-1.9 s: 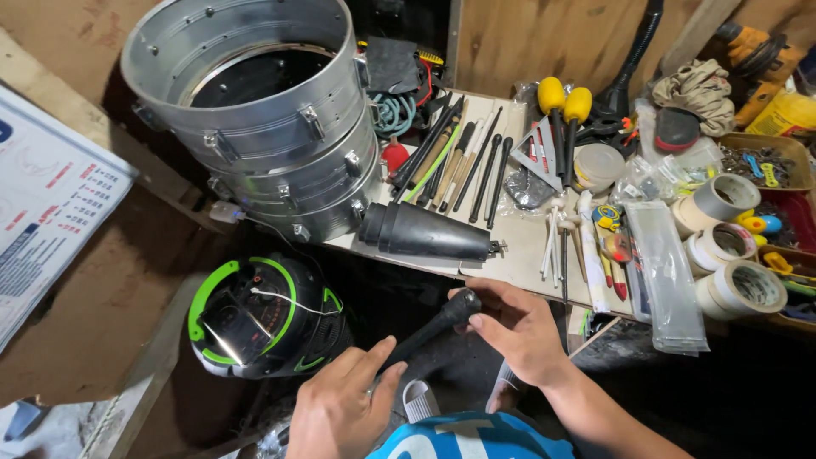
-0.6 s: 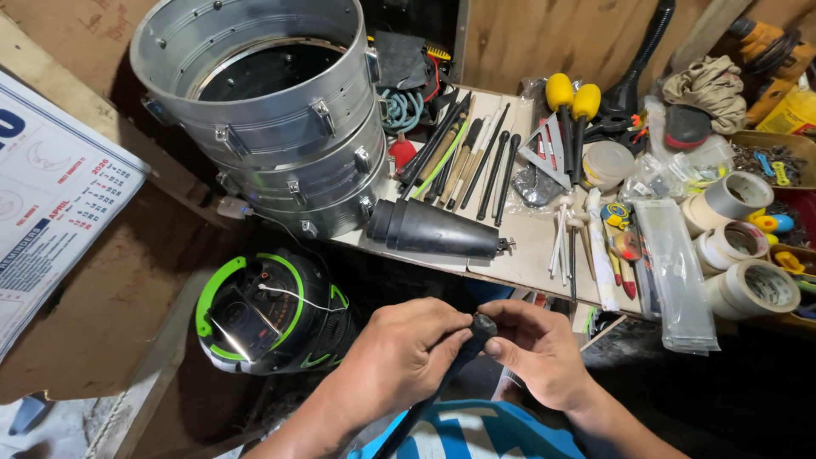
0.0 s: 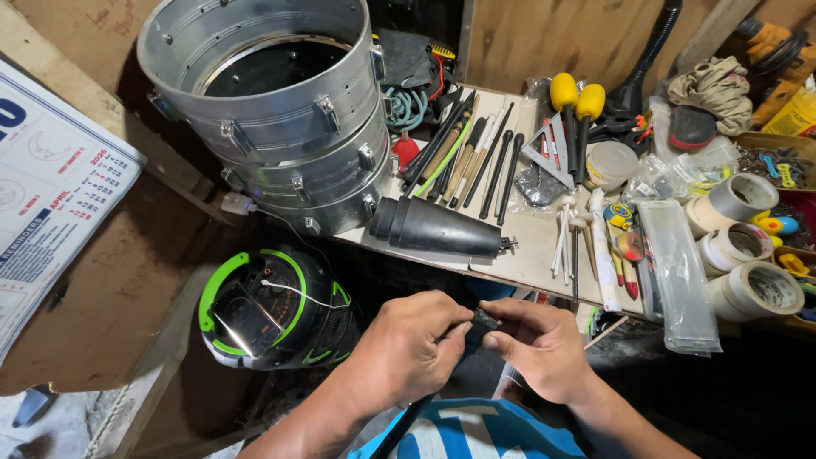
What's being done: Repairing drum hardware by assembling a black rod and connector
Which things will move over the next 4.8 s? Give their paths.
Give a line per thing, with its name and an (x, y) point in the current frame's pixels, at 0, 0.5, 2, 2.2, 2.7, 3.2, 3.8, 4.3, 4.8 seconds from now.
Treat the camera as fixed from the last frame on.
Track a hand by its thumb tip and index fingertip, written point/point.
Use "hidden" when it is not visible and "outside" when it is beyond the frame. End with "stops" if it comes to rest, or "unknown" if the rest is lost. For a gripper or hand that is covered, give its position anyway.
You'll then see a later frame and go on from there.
black rod with rounded head: (426, 398) (426, 402) (425, 401) (423, 409) (430, 414) (434, 417) (439, 415) (438, 409) (456, 398)
left hand: (468, 324)/(472, 317) (469, 326)/(473, 325) (468, 333)/(473, 323) (471, 337)/(474, 331) (475, 340)/(474, 342) (485, 362)/(491, 347) (489, 361)/(467, 356) (476, 342)/(473, 343) (504, 348)/(509, 336)
right hand: (486, 343)/(485, 308) (484, 345)/(485, 311) (488, 344)/(487, 307) (488, 350)/(488, 312) (492, 358)/(489, 322) (495, 359)/(494, 324) (491, 363)/(488, 328) (495, 359)/(496, 323) (509, 355)/(503, 321)

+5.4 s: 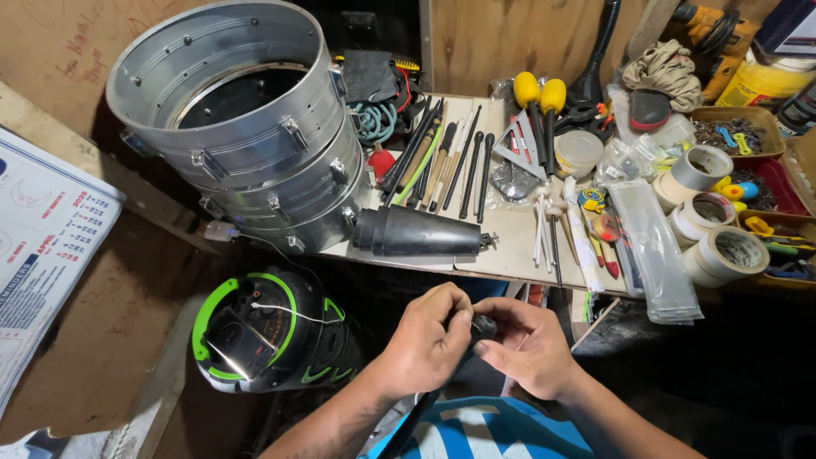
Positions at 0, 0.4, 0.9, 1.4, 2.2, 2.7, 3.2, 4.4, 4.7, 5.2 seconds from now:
black rod with rounded head: (431, 395) (441, 385) (442, 374) (463, 333) (448, 313) (443, 317) (449, 327) (440, 319) (440, 313) (419, 293)
left hand: (464, 313)/(463, 319) (457, 302)/(461, 316) (454, 297)/(467, 292) (457, 349)/(454, 329) (444, 321)/(442, 315) (445, 325)/(437, 306) (451, 338)/(451, 315) (449, 315)/(450, 319) (450, 314)/(439, 308) (424, 296)/(437, 292)
right hand: (478, 347)/(476, 308) (482, 350)/(484, 309) (470, 310)/(463, 316) (479, 286)/(480, 292) (549, 258)/(536, 264) (474, 306)/(482, 291) (498, 270)/(504, 290) (484, 314)/(480, 320) (500, 323)/(505, 341) (540, 308)/(531, 303)

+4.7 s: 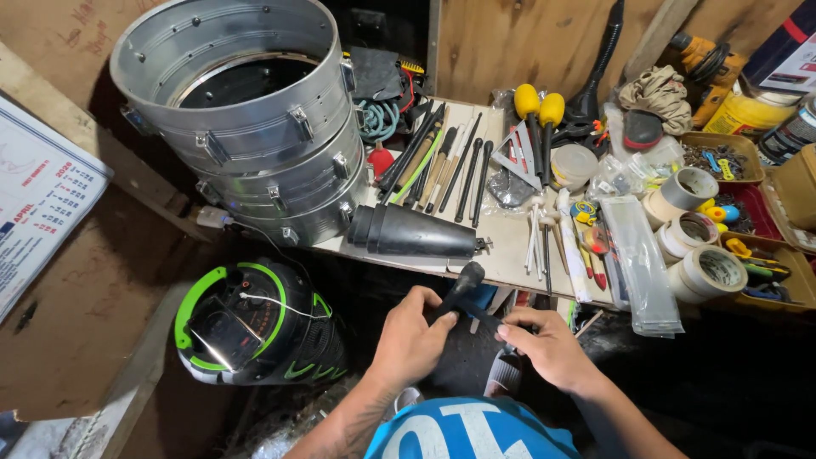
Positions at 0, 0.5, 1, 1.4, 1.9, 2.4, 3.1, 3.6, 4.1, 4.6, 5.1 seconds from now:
black rod with rounded head: (440, 314) (421, 293) (446, 306) (436, 298) (437, 295) (450, 308) (444, 309) (442, 307) (473, 337) (265, 367) (451, 301)
left hand: (451, 315)/(439, 309) (426, 296)/(439, 292) (448, 311)/(457, 307) (444, 302)/(436, 296) (447, 299)/(443, 285) (464, 311)/(466, 300) (454, 313)/(451, 298) (449, 312)/(445, 298) (473, 350)/(484, 342) (299, 327)/(292, 335) (465, 303)/(466, 300)
right hand: (499, 327)/(502, 345) (537, 315)/(527, 310) (471, 309)/(485, 329) (481, 310)/(484, 322) (488, 308)/(496, 324) (507, 303)/(497, 292) (488, 307)/(479, 307) (491, 314)/(484, 309) (482, 342)/(488, 356) (649, 339)/(649, 354) (500, 302)/(465, 289)

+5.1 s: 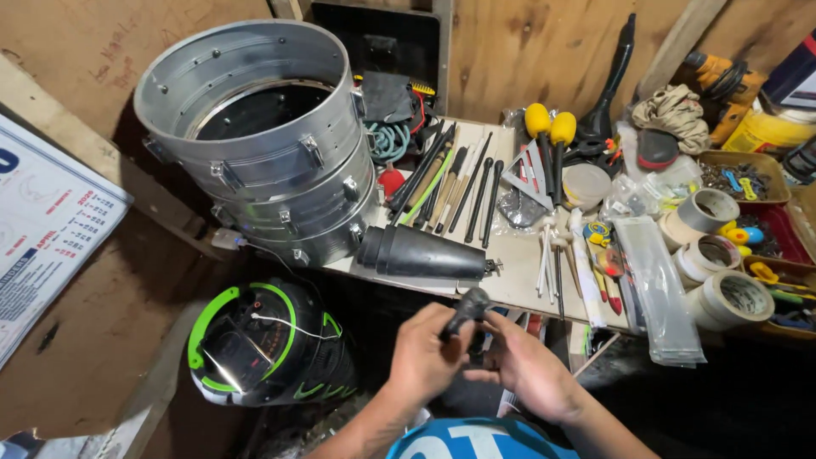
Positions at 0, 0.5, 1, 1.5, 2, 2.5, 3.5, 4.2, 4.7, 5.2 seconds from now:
black rod with rounded head: (455, 326) (378, 305) (442, 340) (328, 314) outside outside (461, 324) (395, 336) (354, 343) (453, 357)
left hand: (470, 329)/(471, 325) (402, 292)/(400, 312) (443, 347)/(453, 316) (345, 318)/(336, 322) outside outside (464, 331)/(475, 318) (231, 413)/(231, 425) (338, 370)/(347, 354) (452, 357)/(474, 355)
right hand: (506, 328)/(471, 313) (513, 308)/(487, 289) (488, 287)/(446, 276) (479, 292)/(453, 279) (471, 304)/(462, 293) (476, 301)/(466, 292) (501, 289)/(463, 268) (558, 264)/(519, 253) (457, 303)/(458, 311) (476, 340)/(466, 332)

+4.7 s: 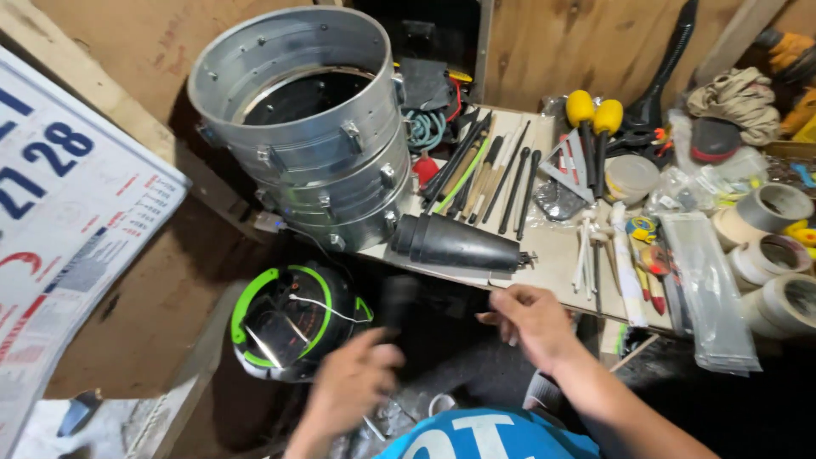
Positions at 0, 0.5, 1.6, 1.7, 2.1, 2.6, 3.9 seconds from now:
black rod with rounded head: (389, 331) (490, 353) (468, 369) (470, 371) (474, 377) (476, 372) (495, 379)
left hand: (373, 357)/(381, 343) (491, 353)/(513, 353) (468, 351)/(492, 373) (469, 352)/(493, 378) (476, 358)/(498, 388) (478, 352)/(475, 383) (488, 385)/(475, 398)
right hand: (494, 298)/(494, 306) (515, 338)/(504, 328) (510, 329)/(499, 321) (515, 324)/(506, 316) (517, 325)/(495, 317) (503, 337)/(487, 329) (487, 351)/(486, 359)

